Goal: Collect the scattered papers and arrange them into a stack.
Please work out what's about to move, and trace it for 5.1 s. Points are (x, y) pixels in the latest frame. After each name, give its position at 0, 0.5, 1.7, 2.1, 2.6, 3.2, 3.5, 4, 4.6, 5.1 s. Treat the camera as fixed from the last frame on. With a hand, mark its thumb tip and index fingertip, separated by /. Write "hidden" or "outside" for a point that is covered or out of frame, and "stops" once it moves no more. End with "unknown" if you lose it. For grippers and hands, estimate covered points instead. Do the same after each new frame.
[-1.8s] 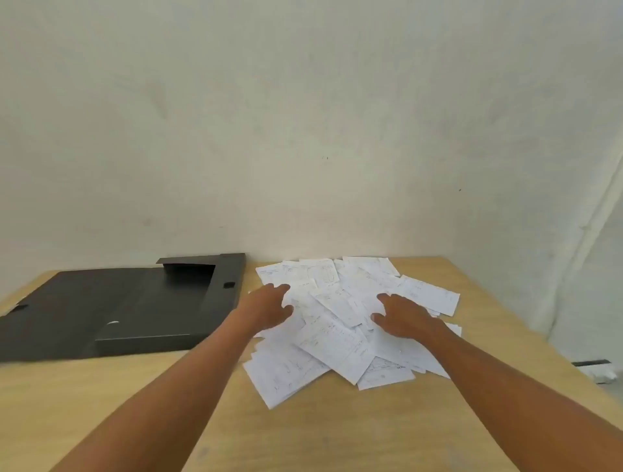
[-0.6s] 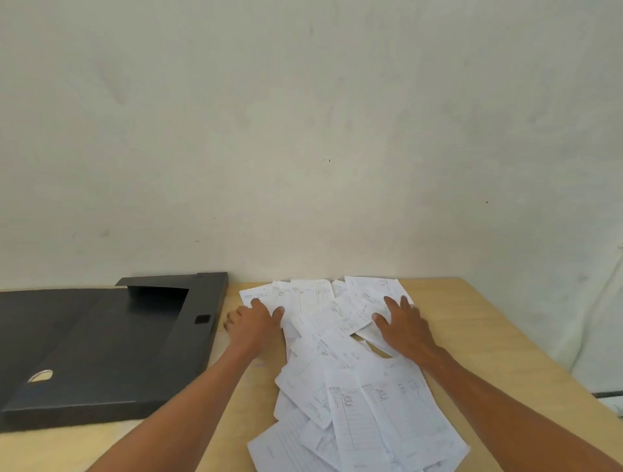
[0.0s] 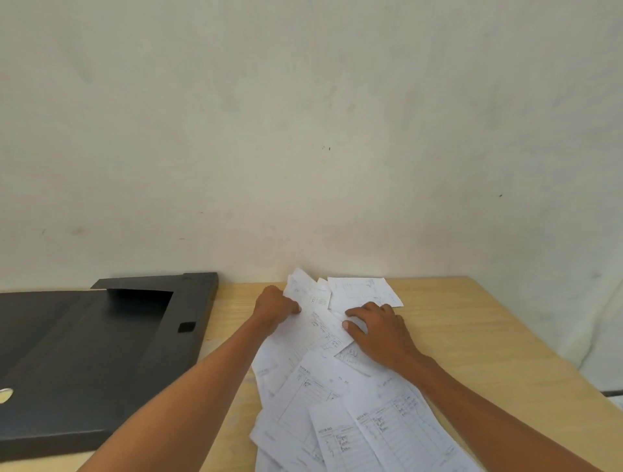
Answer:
bunch of white paper receipts: (321, 336) (300, 290) (348, 320) (359, 321) (322, 258) (319, 298) (316, 333) (319, 321) (334, 309) (308, 316)
left hand: (299, 308)/(290, 305) (261, 267)/(259, 258) (309, 298)/(297, 294) (334, 307)/(313, 293) (290, 237)/(279, 229) (296, 271)/(281, 257) (286, 307)/(274, 299) (272, 341)/(270, 327) (307, 346)/(308, 338) (305, 325)/(302, 319)
right hand: (346, 320)/(347, 310) (339, 313)/(345, 302) (406, 332)/(394, 322) (401, 328)/(391, 321) (415, 297)/(405, 278) (364, 310)/(349, 293) (324, 358)/(325, 330) (364, 334)/(364, 312) (368, 288)/(344, 293) (327, 314)/(316, 305)

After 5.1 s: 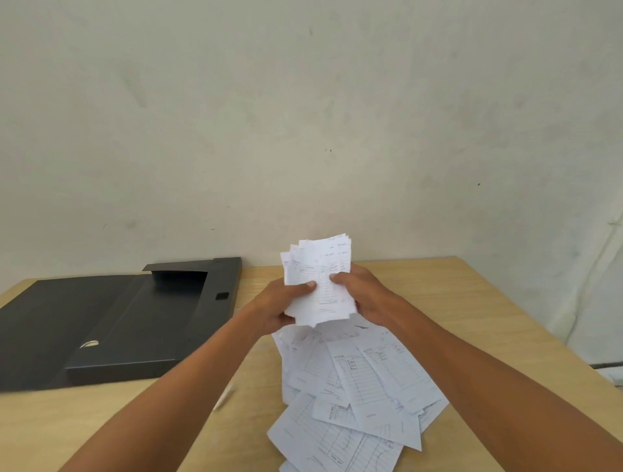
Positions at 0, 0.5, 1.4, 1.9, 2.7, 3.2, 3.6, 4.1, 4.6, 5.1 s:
bunch of white paper receipts: (318, 279) (295, 297) (255, 256) (316, 284) (309, 280) (303, 279) (296, 287) (297, 284) (273, 326) (286, 323)
left hand: (316, 286)/(313, 285) (289, 299)/(282, 300) (250, 257)/(243, 248) (285, 263)/(299, 268) (292, 283)/(293, 268) (293, 266)/(297, 260) (295, 291)/(278, 267) (295, 286)/(277, 267) (271, 314)/(272, 306) (280, 313)/(287, 314)
right hand: (332, 278)/(324, 273) (345, 306)/(361, 305) (369, 245)/(366, 233) (353, 257)/(338, 249) (348, 271)/(347, 282) (319, 275)/(314, 268) (308, 285)/(310, 274) (314, 282)/(309, 270) (388, 360)/(419, 334) (332, 340)/(363, 319)

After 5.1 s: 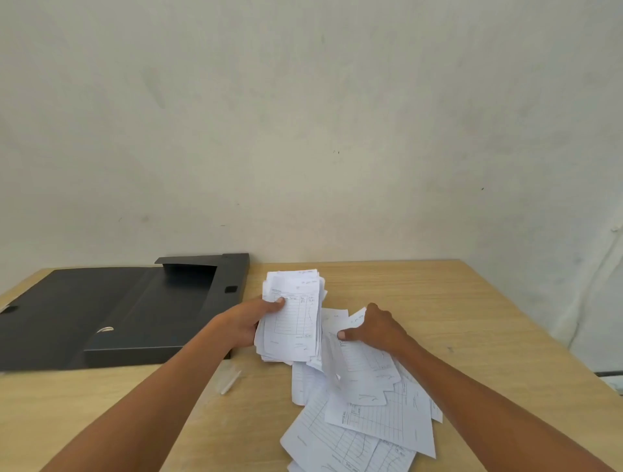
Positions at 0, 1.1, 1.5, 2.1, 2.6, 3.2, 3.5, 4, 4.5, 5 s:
bunch of white paper receipts: (291, 316) (318, 298) (283, 326) (286, 305) (272, 277) (262, 252) (295, 284) (284, 300) (275, 297) (289, 297)
left hand: (286, 306)/(293, 307) (316, 284)/(318, 276) (278, 313)/(278, 310) (275, 297)/(276, 288) (263, 264)/(260, 252) (255, 238)/(251, 224) (272, 250)/(290, 256) (272, 286)/(266, 274) (262, 282)/(252, 268) (277, 274)/(274, 262)
right hand: (336, 334)/(366, 315) (322, 256)/(332, 255) (331, 336)/(356, 329) (341, 295)/(346, 286) (343, 227)/(346, 217) (326, 189)/(327, 179) (309, 251)/(312, 239) (307, 317)/(319, 308) (359, 254)/(357, 256) (312, 265)/(323, 261)

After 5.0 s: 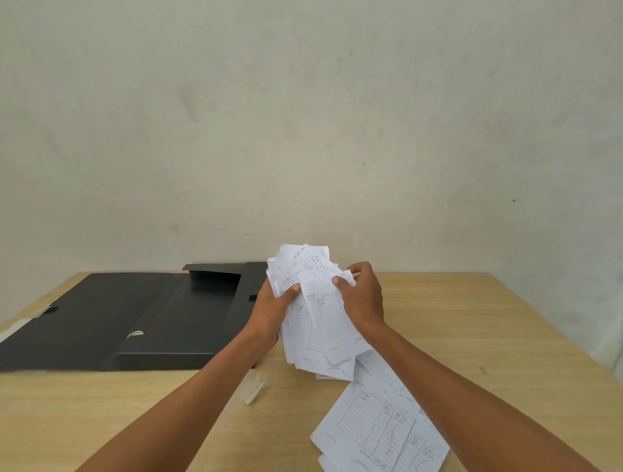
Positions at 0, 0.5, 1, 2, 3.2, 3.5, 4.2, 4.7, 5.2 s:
bunch of white paper receipts: (313, 308) (320, 317) (315, 318) (308, 318) (309, 336) (308, 335) (300, 320) (326, 323) (309, 323)
left hand: (302, 285)/(298, 273) (316, 301)/(307, 281) (305, 302)/(297, 286) (295, 301)/(288, 288) (299, 314)/(294, 302) (294, 314)/(289, 302) (289, 305)/(281, 294) (300, 298)/(302, 291) (298, 301)/(293, 291)
right hand: (336, 277)/(347, 273) (335, 284)/(348, 294) (336, 302)/(347, 302) (343, 311)/(339, 299) (332, 324)/(336, 339) (343, 313)/(355, 316) (377, 302)/(374, 299) (365, 296)/(361, 292) (325, 311)/(331, 302)

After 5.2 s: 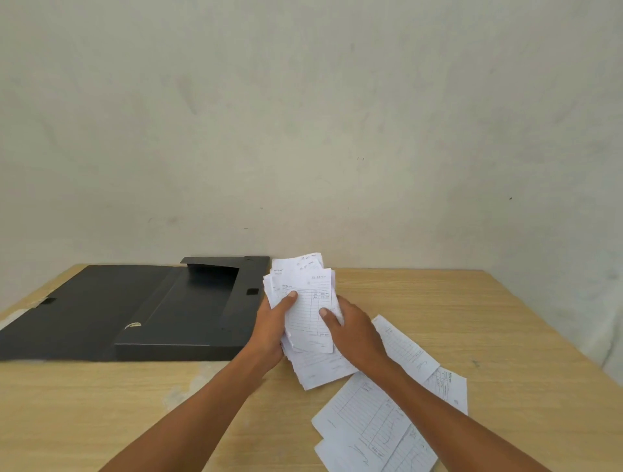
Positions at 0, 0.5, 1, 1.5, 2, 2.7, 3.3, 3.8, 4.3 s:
bunch of white paper receipts: (308, 316) (322, 316) (324, 319) (315, 308) (314, 339) (315, 337) (329, 361) (332, 386) (329, 378)
left hand: (296, 295)/(292, 285) (316, 305)/(317, 292) (317, 305)/(319, 297) (312, 298)/(305, 281) (312, 328)/(313, 317) (309, 330)/(312, 325) (326, 351)/(329, 349) (326, 377)/(330, 365) (323, 369)/(328, 354)
right hand: (323, 304)/(330, 296) (344, 298)/(340, 290) (350, 308)/(346, 303) (332, 302)/(327, 291) (383, 350)/(407, 335) (345, 324)/(365, 317) (411, 356)/(425, 356) (435, 360)/(448, 351) (440, 383)/(443, 373)

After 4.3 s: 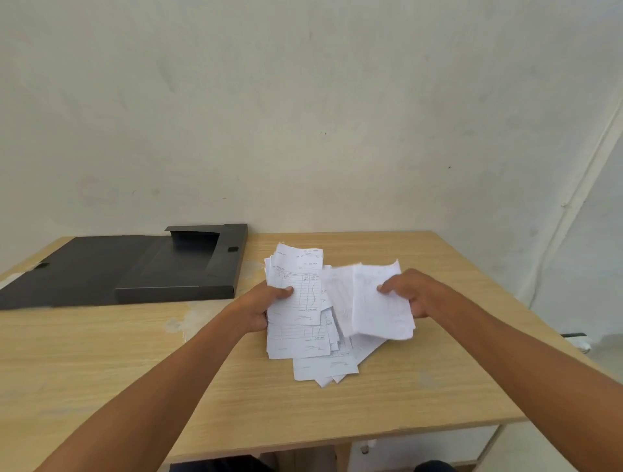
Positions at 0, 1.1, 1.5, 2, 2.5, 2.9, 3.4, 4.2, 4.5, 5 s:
bunch of white paper receipts: (298, 304) (270, 281) (309, 272) (298, 274) (295, 271) (281, 273) (294, 271) (294, 241) (296, 248) (297, 251)
left hand: (293, 295)/(297, 287) (264, 268)/(267, 257) (298, 263)/(302, 257) (283, 265)/(280, 252) (282, 263)/(273, 250) (265, 263)/(263, 254) (266, 259)/(279, 258) (281, 228)/(277, 214) (288, 244)/(275, 225) (294, 244)/(275, 227)
right hand: (380, 297)/(385, 294) (357, 256)/(354, 249) (326, 250)/(324, 240) (334, 261)/(335, 251) (332, 252)/(334, 245) (347, 204)/(349, 200) (317, 240)/(317, 231) (305, 231)/(311, 221) (308, 244)/(322, 228) (307, 246)/(319, 225)

